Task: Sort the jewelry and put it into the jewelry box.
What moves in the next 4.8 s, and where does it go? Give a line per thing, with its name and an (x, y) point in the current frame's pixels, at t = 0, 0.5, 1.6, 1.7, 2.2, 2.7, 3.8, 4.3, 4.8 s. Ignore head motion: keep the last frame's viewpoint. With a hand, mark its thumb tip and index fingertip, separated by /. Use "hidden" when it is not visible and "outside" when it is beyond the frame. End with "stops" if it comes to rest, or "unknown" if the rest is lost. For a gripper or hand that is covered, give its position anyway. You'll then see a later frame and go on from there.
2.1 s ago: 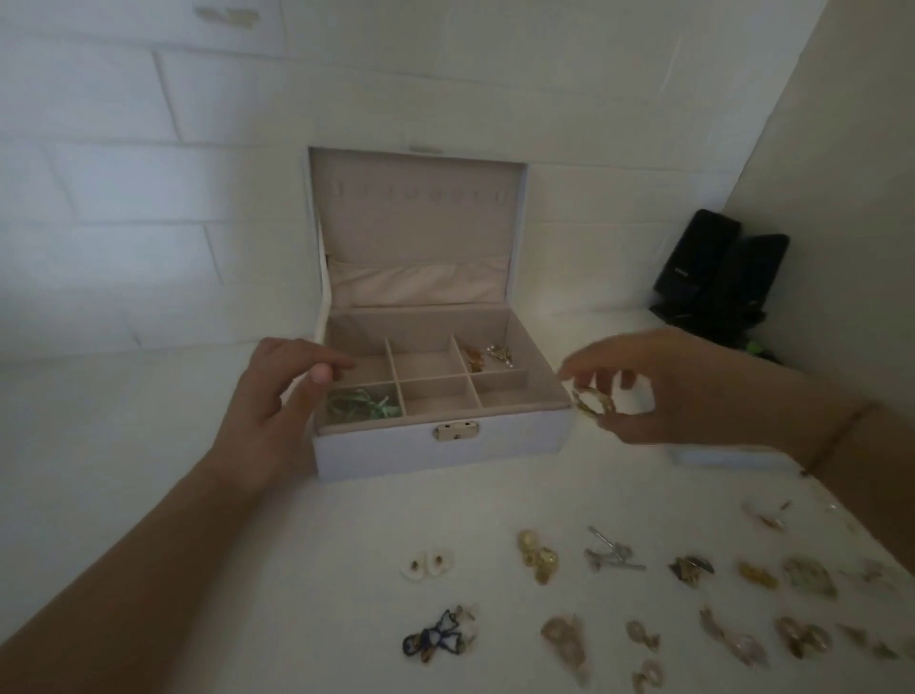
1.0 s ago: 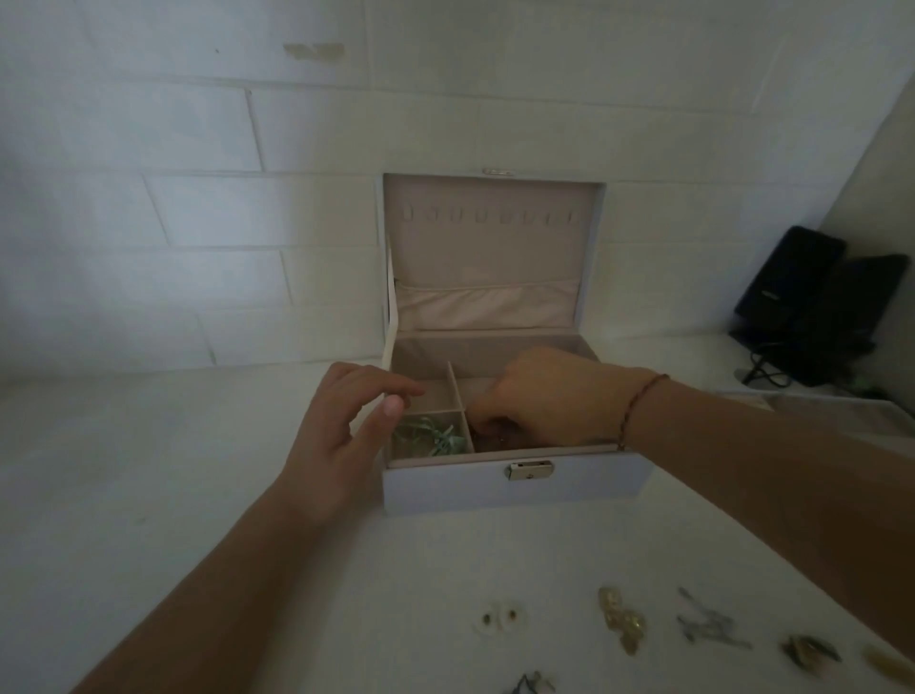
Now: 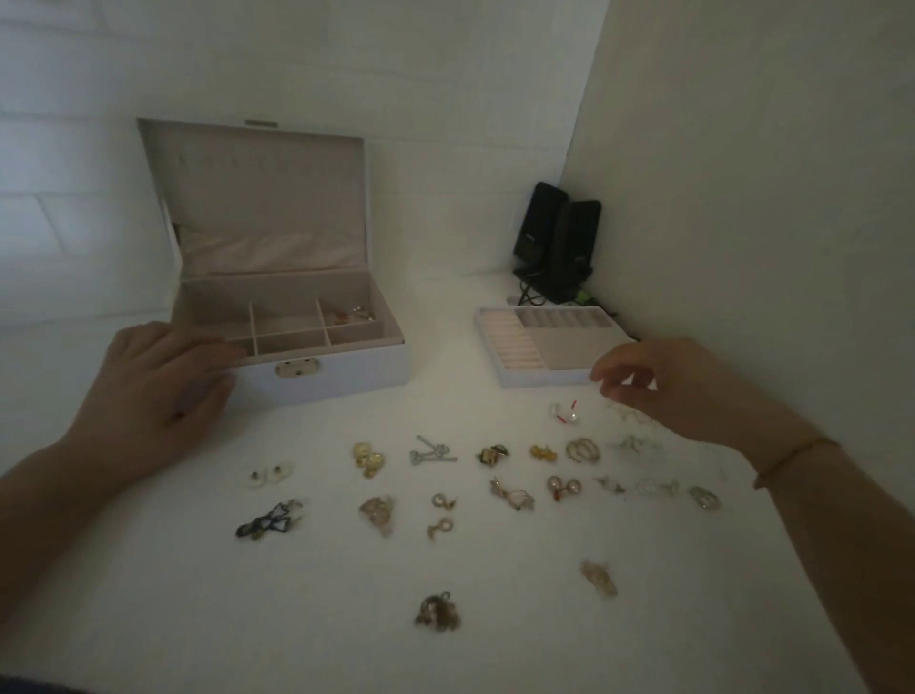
beaded hoop earrings: (582, 451) (582, 449) (332, 294) (307, 317) (300, 347) (307, 344) stops
thin pale gold earrings: (633, 416) (633, 416) (633, 416) (633, 416) (633, 416) (633, 416) (633, 416) (618, 399) (618, 405)
left hand: (230, 373)/(236, 355) (239, 356)/(232, 347) (181, 330)/(217, 334) (179, 329)/(216, 331) (190, 326)/(225, 332) (187, 324)/(224, 335) (169, 333)/(175, 317) unknown
right hand: (608, 392)/(593, 387) (577, 462)/(561, 433) (329, 309)/(327, 300) (309, 323)/(303, 314) (304, 333)/(300, 337) (297, 353)/(297, 346) (645, 357)/(623, 351) (617, 410)/(617, 390) (624, 415)/(623, 399)

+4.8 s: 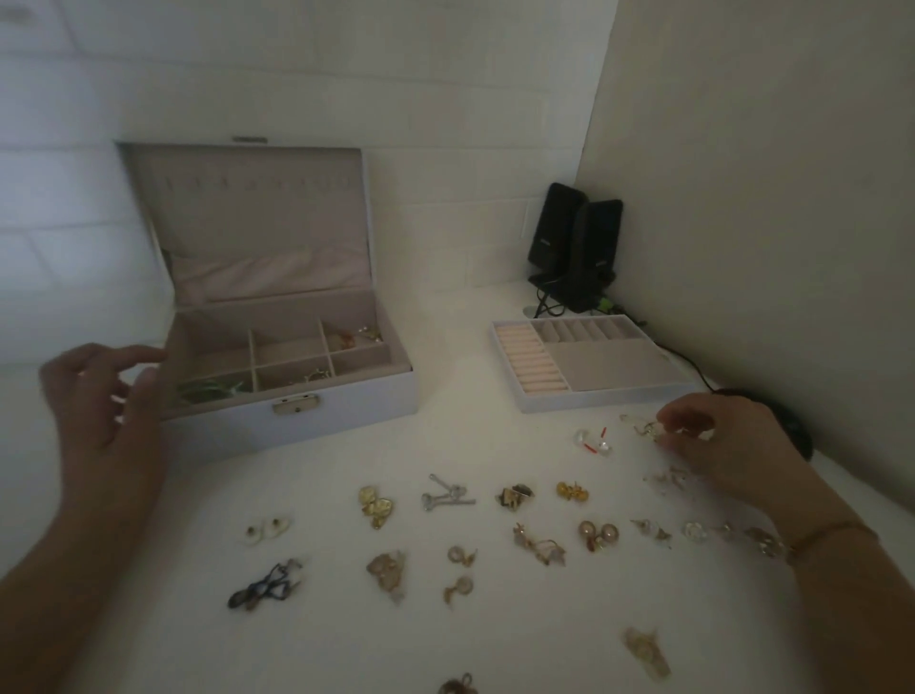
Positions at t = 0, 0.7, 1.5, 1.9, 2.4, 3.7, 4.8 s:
thin pale gold earrings: (652, 429) (649, 414) (649, 396) (361, 331) (357, 365) stops
left hand: (153, 358)/(169, 346) (149, 368)/(171, 353) (143, 365)/(168, 351) (147, 365)/(172, 354) (148, 367)/(174, 355) (140, 369)/(170, 359) (188, 399)/(183, 377)
right hand: (660, 441)/(657, 424) (657, 442)/(639, 411) (639, 408)/(630, 396) (366, 343)/(346, 329) (349, 357)/(347, 358) (384, 410)/(355, 391) (585, 398)/(574, 398)

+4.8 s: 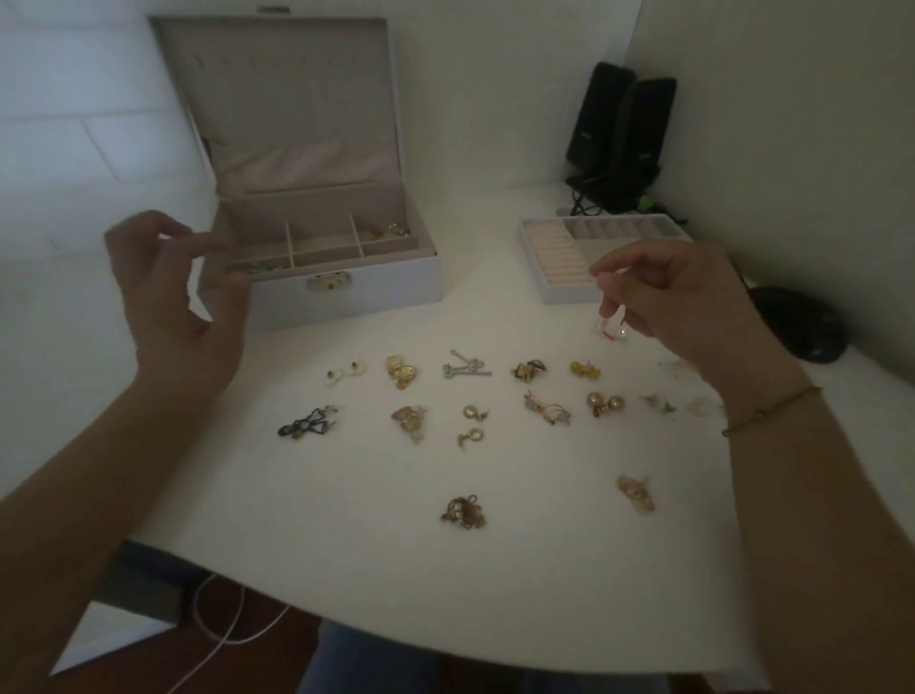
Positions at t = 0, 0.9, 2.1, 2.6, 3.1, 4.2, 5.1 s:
dark blue dangling earrings: (307, 424) (316, 399) (333, 227) (329, 236) (326, 245) stops
pale translucent earrings: (675, 368) (675, 368) (675, 368) (675, 368) (686, 352) (275, 206) hidden
left hand: (232, 261)/(227, 245) (316, 391)/(332, 396) (341, 240)/(341, 231) unknown
right hand: (600, 272)/(589, 273) (587, 274)/(571, 284) (796, 214)/(785, 213) (777, 302)/(772, 284) (668, 351)/(652, 351) (265, 209)/(255, 197) (668, 292)/(662, 277)

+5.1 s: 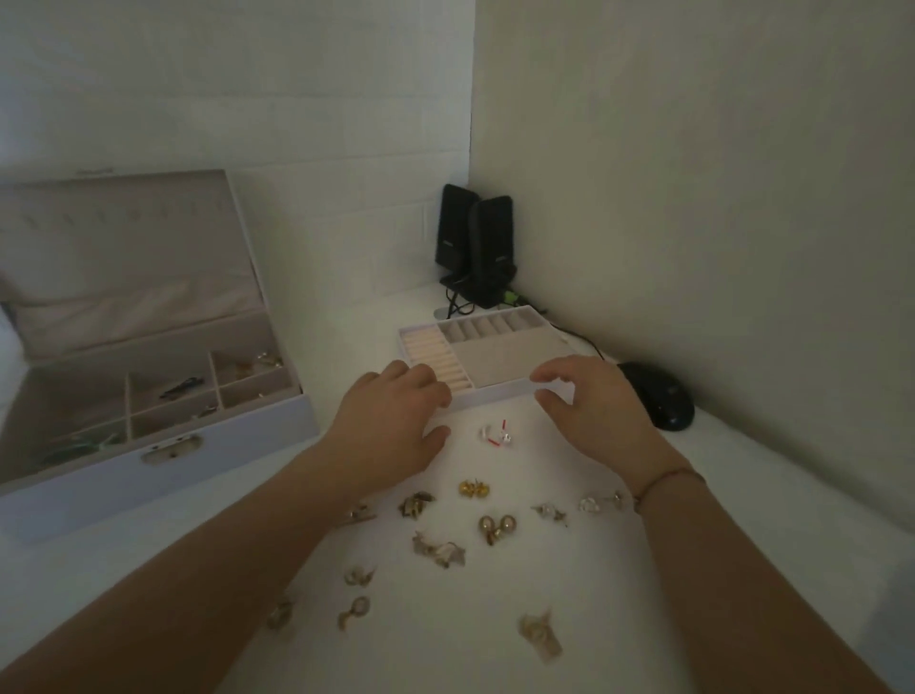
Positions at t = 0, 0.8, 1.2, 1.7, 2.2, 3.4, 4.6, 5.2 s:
jewelry tray with compartments: (486, 355) (427, 390) (421, 391) (400, 395) stops
beige tray cover flap: (509, 358) (509, 358) (450, 393) (394, 343) (302, 388) (336, 399) (319, 394) (319, 394)
red and white earrings: (495, 434) (495, 434) (495, 434) (495, 434) (495, 434) (479, 452) (500, 355) (502, 366)
left hand: (449, 427)/(446, 400) (353, 453)/(342, 447) (323, 423)/(319, 417) (290, 398)/(290, 338) (268, 394)/(253, 367) (329, 430)/(347, 434) (309, 430)/(332, 433) (309, 430)/(332, 432)
right hand: (538, 389)/(531, 375) (530, 394)/(518, 393) (511, 370)/(528, 394) (449, 250)/(428, 278) (518, 393)/(499, 390) (461, 443)/(472, 444) (495, 349)/(488, 354) (497, 366)/(496, 367)

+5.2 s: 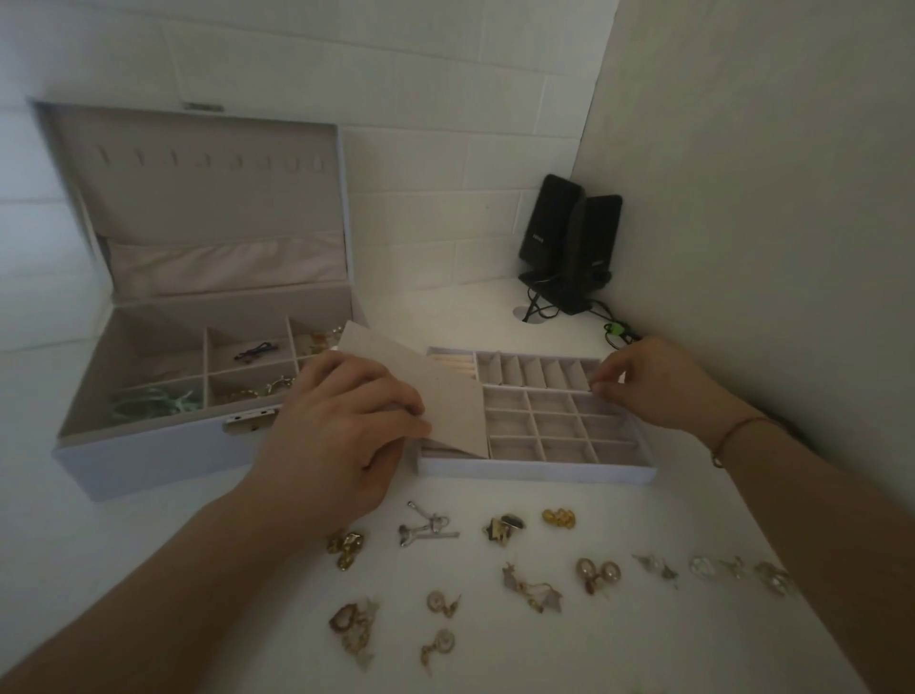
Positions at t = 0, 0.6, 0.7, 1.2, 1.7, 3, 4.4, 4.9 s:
black and gold earrings: (503, 528) (503, 528) (503, 528) (516, 505) (595, 405) stops
small amber gold earrings: (558, 518) (558, 518) (558, 518) (558, 518) (558, 518) (558, 518) (584, 360) hidden
right hand: (592, 383)/(590, 384) (588, 388)/(576, 382) (546, 488)/(517, 471) (504, 502)/(483, 493) (622, 402)/(595, 393) (556, 491)/(543, 477) (581, 355)/(576, 351) (575, 565)/(545, 534)

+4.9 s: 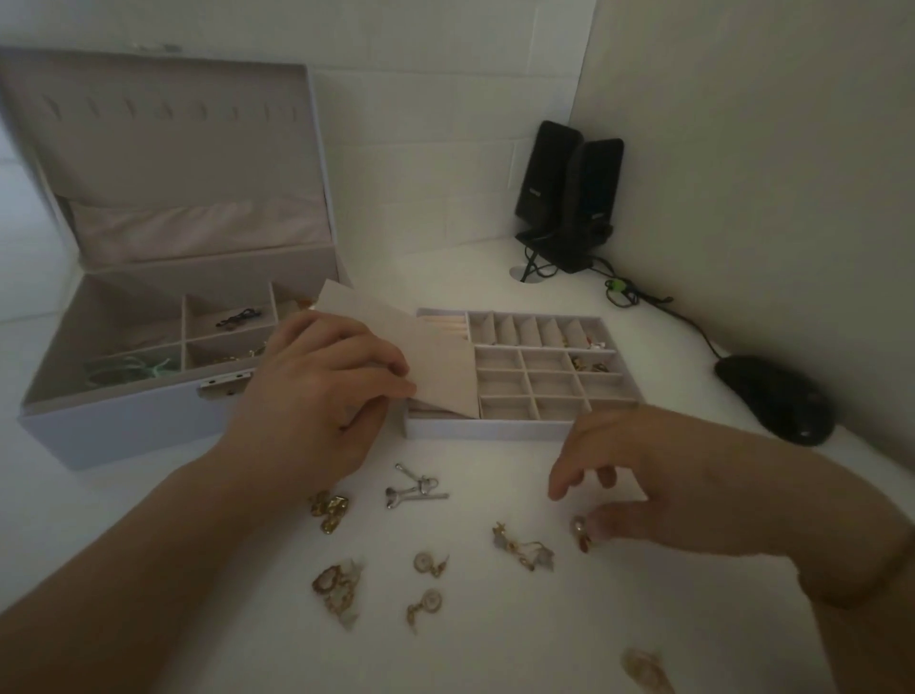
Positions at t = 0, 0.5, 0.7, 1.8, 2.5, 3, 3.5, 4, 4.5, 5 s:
round gold-rimmed pearl earrings: (600, 561) (598, 473) (575, 329) hidden hidden hidden hidden hidden hidden hidden
silver bar earring: (417, 478) (417, 478) (417, 478) (417, 478) (417, 477) (553, 375) (543, 392) stops
silver bar earring: (415, 497) (415, 497) (415, 497) (415, 497) (415, 497) (415, 497) (415, 487) (497, 406) (546, 392) (538, 397)
left hand: (386, 388)/(406, 391) (389, 385)/(407, 390) (387, 390)/(408, 392) (386, 388)/(410, 391) (390, 388)/(407, 387) (391, 385)/(408, 388) (393, 385)/(407, 389) (390, 383)/(406, 387) (391, 382)/(405, 385) (321, 325)/(344, 317)
right hand: (568, 522)/(536, 492) (582, 495)/(567, 494) (571, 347)/(563, 334) (502, 371)/(493, 365) (460, 502)/(423, 497) (569, 379)/(551, 372) (427, 507)/(430, 493) (509, 406)/(509, 411) (558, 375)/(548, 381) (317, 527)/(280, 456)

